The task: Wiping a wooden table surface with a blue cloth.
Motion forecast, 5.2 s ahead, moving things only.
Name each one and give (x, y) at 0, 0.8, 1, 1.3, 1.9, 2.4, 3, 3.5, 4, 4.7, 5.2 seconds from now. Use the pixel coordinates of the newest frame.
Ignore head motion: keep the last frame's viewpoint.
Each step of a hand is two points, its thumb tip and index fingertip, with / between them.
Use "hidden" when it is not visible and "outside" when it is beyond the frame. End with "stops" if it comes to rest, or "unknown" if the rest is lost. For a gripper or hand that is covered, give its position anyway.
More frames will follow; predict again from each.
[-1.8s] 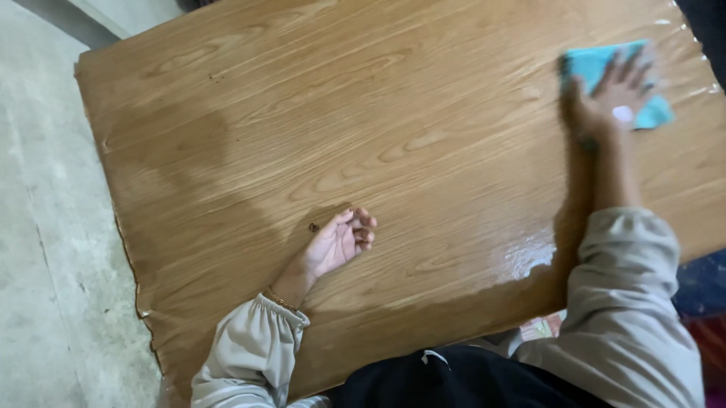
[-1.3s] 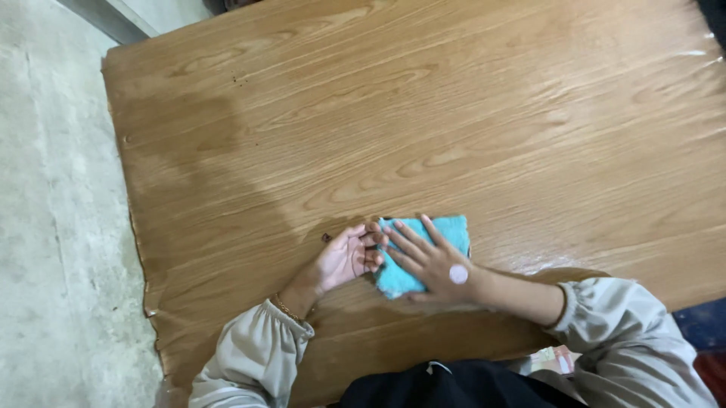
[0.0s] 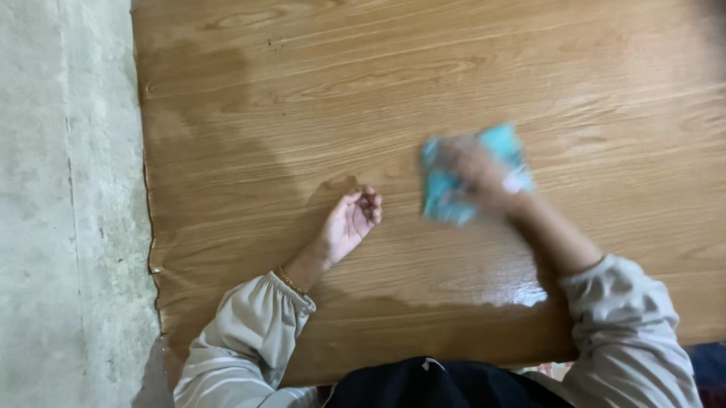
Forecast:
folded light blue cloth: (474, 173) (362, 196) (321, 188) (270, 179) (454, 64) (689, 126) (460, 107) (317, 134) (319, 96) (496, 91) (672, 155)
left hand: (357, 193)/(368, 195) (407, 291)/(407, 287) (403, 295)/(415, 293) (406, 287)/(416, 285) (413, 301)/(430, 289) (417, 283)/(436, 258) (420, 277)/(432, 251) (421, 275)/(429, 255) (416, 274)/(423, 255) (418, 280)/(434, 252) (417, 277)/(435, 252)
right hand: (445, 198)/(437, 166) (330, 236)/(309, 197) (292, 233)/(268, 197) (239, 222)/(217, 186) (416, 78)/(414, 37) (683, 116)/(707, 122) (412, 115)/(449, 65) (283, 168)/(274, 114) (283, 121)/(281, 71) (461, 102)/(477, 59) (627, 139)/(681, 113)

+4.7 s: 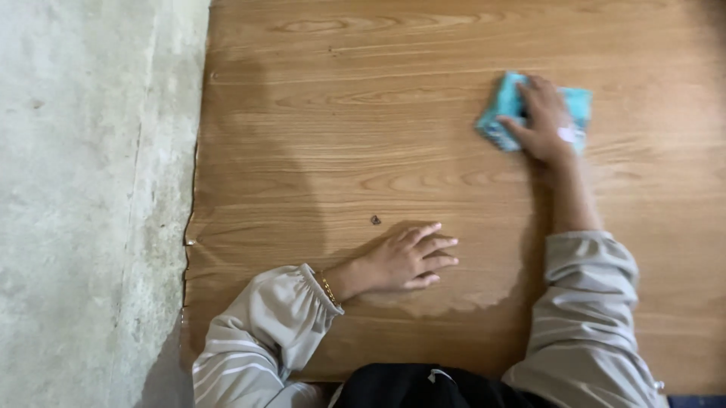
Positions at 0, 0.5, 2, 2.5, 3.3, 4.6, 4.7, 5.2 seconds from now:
folded light blue cloth: (535, 114) (700, 200) (381, 85) (610, 26) (467, 248) (595, 314) (682, 314) (637, 313)
left hand: (436, 283)/(456, 258) (435, 280)/(457, 258) (445, 286)/(469, 249) (449, 282)/(471, 244) (427, 249)/(428, 197) (437, 267)/(452, 239) stops
right hand: (501, 120)/(521, 82) (656, 179)/(713, 160) (347, 107)/(346, 69) (586, 35)/(592, 5) (452, 293)/(432, 258) (560, 332)/(574, 297) (650, 322)/(674, 297) (598, 334)/(613, 297)

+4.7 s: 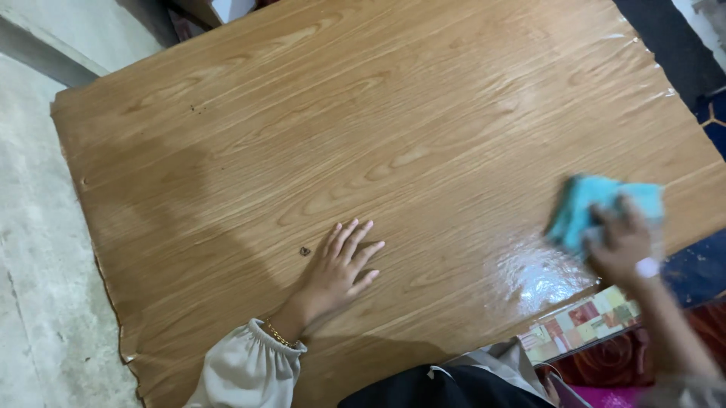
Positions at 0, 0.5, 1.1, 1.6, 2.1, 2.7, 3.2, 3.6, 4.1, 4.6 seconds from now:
folded light blue cloth: (606, 218) (565, 235) (343, 330) (293, 326) (589, 161) (399, 194) (234, 169) (281, 62) (506, 31) (474, 100)
left hand: (378, 275)/(381, 241) (378, 275)/(381, 241) (202, 272)/(197, 256) (162, 277)/(165, 266) (175, 271)/(177, 261) (188, 269)/(183, 254) (198, 267)/(191, 251) (200, 267)/(192, 250) (192, 269)/(185, 252) (188, 271)/(180, 254)
right hand: (585, 236)/(595, 206) (543, 268)/(542, 230) (376, 369)/(324, 373) (319, 365)/(269, 369) (580, 181)/(580, 147) (387, 236)/(365, 199) (227, 211)/(195, 182) (256, 86)/(249, 52) (475, 38)/(492, 7) (445, 114)/(460, 75)

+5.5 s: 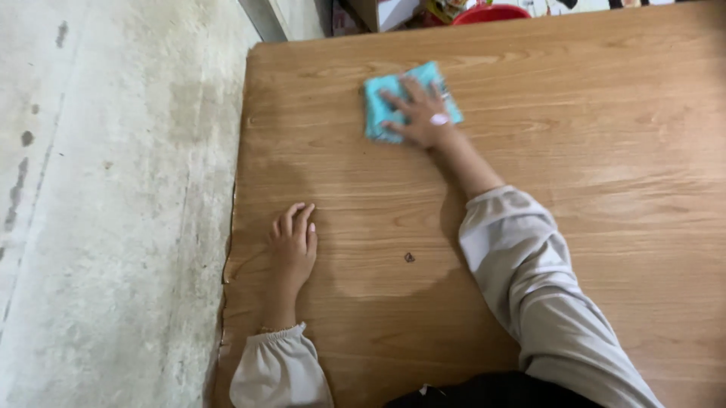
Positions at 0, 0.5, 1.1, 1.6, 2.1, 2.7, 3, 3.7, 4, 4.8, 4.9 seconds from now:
folded light blue cloth: (410, 103) outside (440, 285) (432, 332) (460, 229) (478, 112) (477, 117) (480, 229) (480, 223) (473, 263) (475, 264)
left hand: (313, 226)/(311, 206) (311, 224)/(309, 205) (310, 228)/(309, 209) (458, 350)/(472, 316) (489, 250)/(507, 222) (491, 90)/(483, 94) (483, 114)/(478, 100) (467, 243)/(481, 220) (496, 269)/(489, 227) (485, 274)/(486, 256) (500, 278)/(499, 243)
right hand: (383, 126)/(382, 90) (705, 118)/outside (440, 330)/(413, 301) (518, 199)/(507, 192) (555, 165)/(582, 144) (552, 172)/(584, 152) (552, 171)/(582, 151) (557, 166)/(591, 145) (560, 164)/(595, 144) stops

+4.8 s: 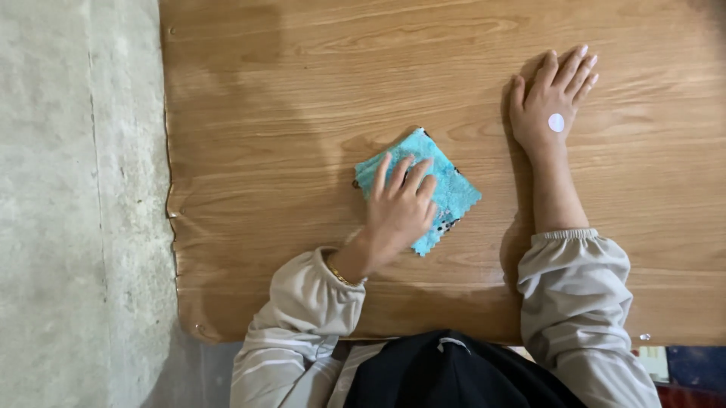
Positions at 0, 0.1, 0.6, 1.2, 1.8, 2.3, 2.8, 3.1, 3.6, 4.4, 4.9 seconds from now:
folded light blue cloth: (417, 189) (418, 190) (395, 168) (412, 78) (407, 6) (401, 82) (413, 270) (420, 221) (442, 28) (436, 60) (441, 197)
left hand: (430, 200)/(431, 182) (443, 202)/(441, 166) (431, 188)/(428, 152) (450, 91)/(451, 44) outside (436, 93)/(428, 47) (429, 310)/(455, 276) (438, 258)/(464, 225) (481, 38)/(484, 2) (469, 66)/(469, 23) (470, 227)/(485, 188)
right hand: (517, 78)/(555, 52) (519, 79)/(557, 53) (521, 79)/(559, 53) (519, 81)/(556, 54) (519, 86)/(558, 58) (519, 82)/(555, 57) (521, 83)/(556, 55) (541, 80)/(549, 66) (559, 86)/(573, 65) (562, 80)/(578, 59) (557, 88)/(585, 62)

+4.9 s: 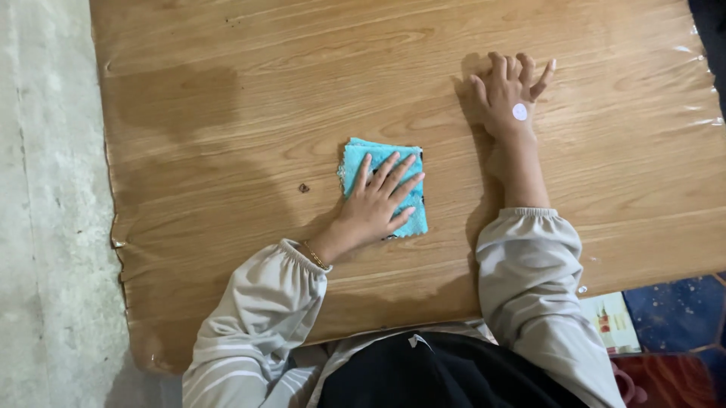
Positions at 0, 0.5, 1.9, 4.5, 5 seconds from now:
folded light blue cloth: (383, 187) (408, 143) (455, 48) (161, 26) (173, 44)
left hand: (414, 212)/(422, 173) (435, 169)/(452, 134) (486, 57)/(488, 22) (187, 10)/outside (201, 32)/(169, 2)
right hand: (472, 79)/(493, 55) (573, 107)/(580, 96) (563, 117)/(574, 101) (549, 120)/(552, 116) (527, 106)/(533, 93)

